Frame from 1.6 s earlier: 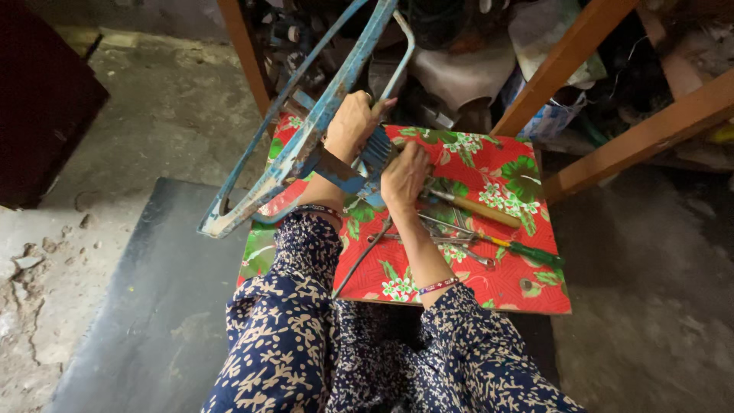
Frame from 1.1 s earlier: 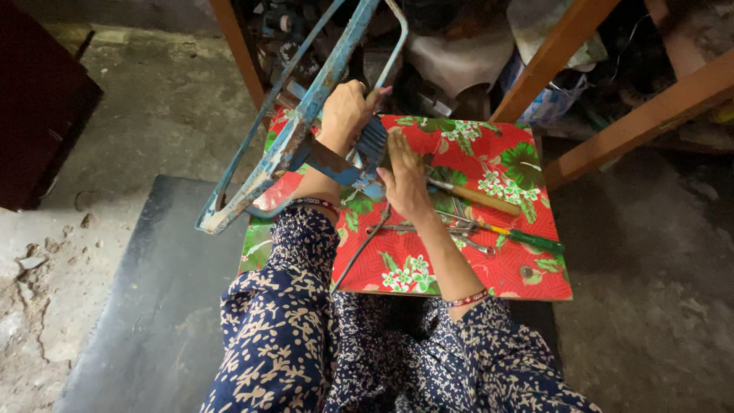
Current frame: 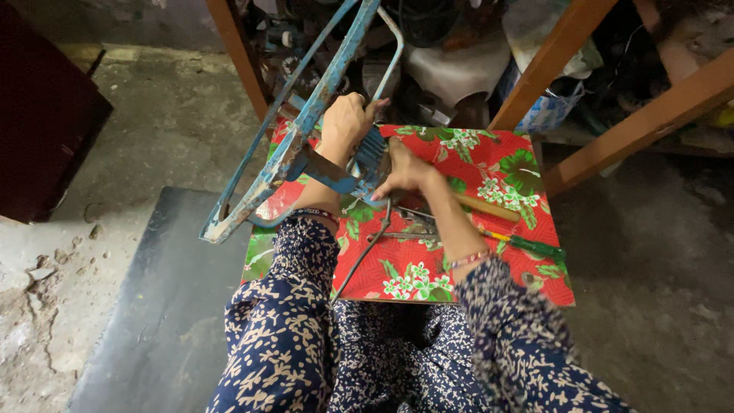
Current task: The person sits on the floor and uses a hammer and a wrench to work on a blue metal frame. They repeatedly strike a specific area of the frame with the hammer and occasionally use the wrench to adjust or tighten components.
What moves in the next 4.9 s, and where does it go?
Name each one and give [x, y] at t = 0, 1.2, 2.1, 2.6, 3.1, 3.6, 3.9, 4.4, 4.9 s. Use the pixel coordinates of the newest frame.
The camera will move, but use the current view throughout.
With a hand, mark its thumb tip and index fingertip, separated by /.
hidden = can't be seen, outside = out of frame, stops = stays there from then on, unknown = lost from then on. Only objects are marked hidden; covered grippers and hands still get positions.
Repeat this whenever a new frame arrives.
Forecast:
small piece of brown sandpaper: [387, 159] [395, 166] [393, 157] [394, 153] [392, 146] [393, 155] [392, 149] [395, 168] [412, 174]
right hand: [371, 199]/[384, 144] [368, 211]/[409, 152] [386, 165]/[407, 143] [358, 195]/[396, 149] [391, 154]/[394, 149] [360, 193]/[397, 151] [390, 153]/[389, 149] [383, 197]/[402, 166] [404, 177]/[413, 166]

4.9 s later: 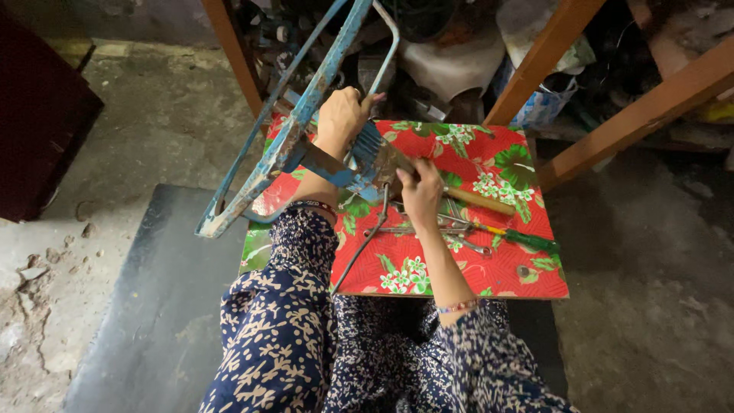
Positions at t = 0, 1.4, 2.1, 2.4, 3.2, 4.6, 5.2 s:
small piece of brown sandpaper: [409, 169] [397, 156] [396, 146] [397, 152] [406, 171] [411, 166] [410, 156]
right hand: [401, 172]/[410, 161] [402, 157]/[403, 157] [399, 149]/[401, 144] [404, 149]/[405, 155] [406, 172]/[411, 170] [405, 163]/[411, 165] [406, 157]/[409, 155]

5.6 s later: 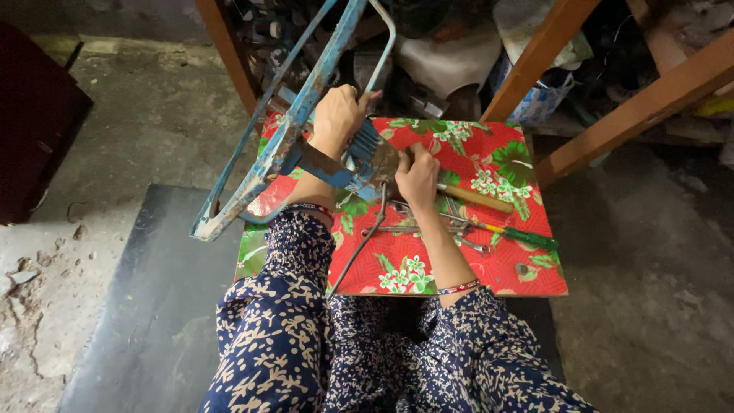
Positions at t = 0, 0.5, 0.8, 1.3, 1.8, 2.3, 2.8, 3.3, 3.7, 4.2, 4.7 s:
small piece of brown sandpaper: [408, 154] [409, 153] [409, 153] [411, 155] [406, 163] [411, 158] [409, 146] [406, 145] [407, 137] [410, 144] [409, 173]
left hand: [378, 93]/[353, 108] [378, 91]/[352, 104] [377, 93]/[352, 107] [372, 107]/[357, 108] [363, 103]/[348, 105] stops
right hand: [402, 151]/[407, 152] [402, 153]/[408, 151] [404, 150]/[408, 148] [405, 150]/[411, 151] [401, 158]/[406, 163] [404, 154]/[410, 159] [402, 144]/[405, 147] [400, 144]/[406, 143] [401, 135]/[403, 133] [402, 140]/[405, 141] [404, 170]/[407, 174]

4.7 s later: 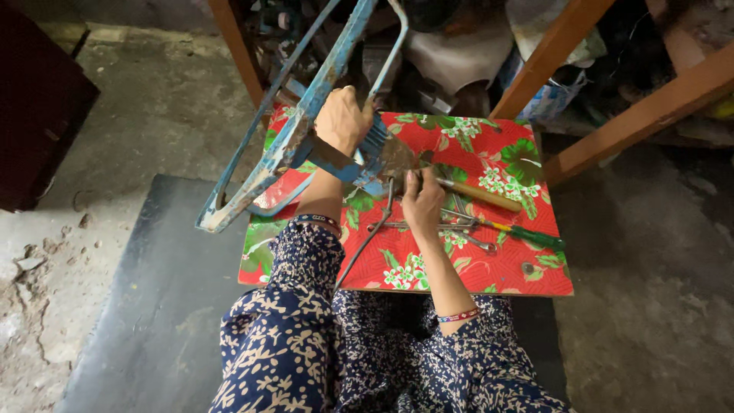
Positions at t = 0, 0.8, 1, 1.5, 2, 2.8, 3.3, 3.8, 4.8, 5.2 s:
small piece of brown sandpaper: [417, 176] [412, 171] [413, 162] [413, 165] [414, 171] [415, 168] [413, 176] [420, 174] [398, 160] [407, 144]
right hand: [412, 172]/[415, 176] [408, 167]/[411, 167] [407, 162]/[411, 160] [407, 163]/[411, 167] [409, 167]/[413, 169] [408, 167]/[414, 171] [409, 173]/[412, 178] [414, 176]/[417, 177] [393, 162]/[399, 154] [403, 141]/[407, 143]

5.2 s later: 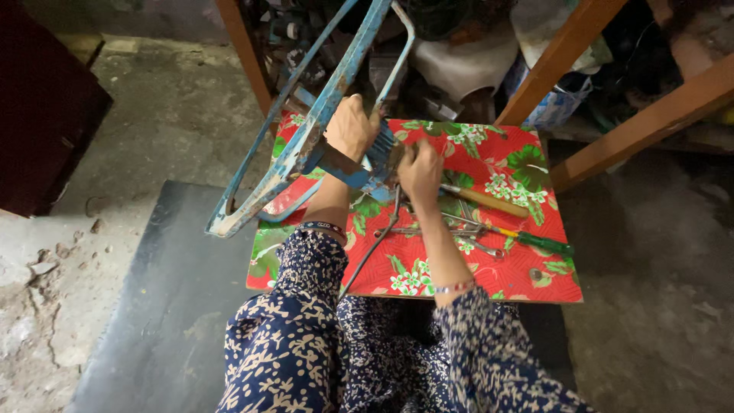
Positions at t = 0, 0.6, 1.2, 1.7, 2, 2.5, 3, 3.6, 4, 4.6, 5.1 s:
small piece of brown sandpaper: [412, 149] [409, 141] [400, 163] [394, 162] [397, 151] [400, 154] [387, 172] [381, 175] [395, 156] stops
right hand: [407, 146]/[412, 149] [405, 140]/[411, 141] [394, 169]/[399, 162] [389, 164]/[395, 156] [390, 152]/[395, 155] [395, 157]/[399, 156] [382, 174]/[390, 176] [378, 176]/[384, 178] [386, 164]/[394, 168] [387, 166]/[396, 169] [396, 161]/[405, 164]

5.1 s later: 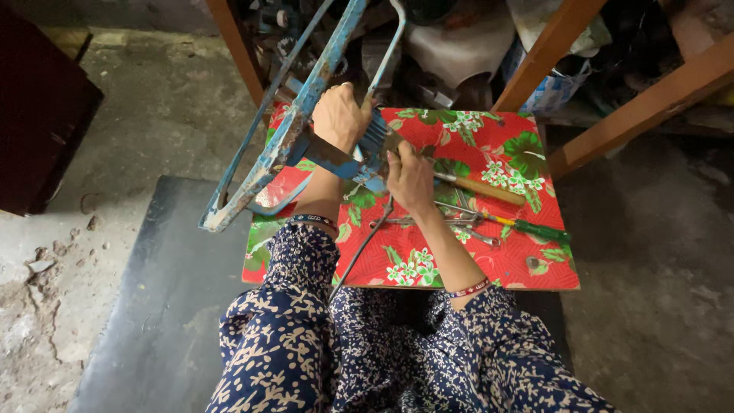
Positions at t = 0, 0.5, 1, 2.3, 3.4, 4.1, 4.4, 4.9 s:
blue metal frame with motor: [300, 108] [302, 107] [305, 109] [313, 107] stops
small piece of brown sandpaper: [393, 146] [389, 159] [379, 173] [399, 125] stops
right hand: [391, 151]/[401, 154] [380, 165]/[390, 171] [376, 172]/[384, 178] [410, 130]/[399, 117] [406, 136]/[397, 126] [394, 120]/[399, 120] [394, 123]/[399, 125] [399, 125]/[402, 124]

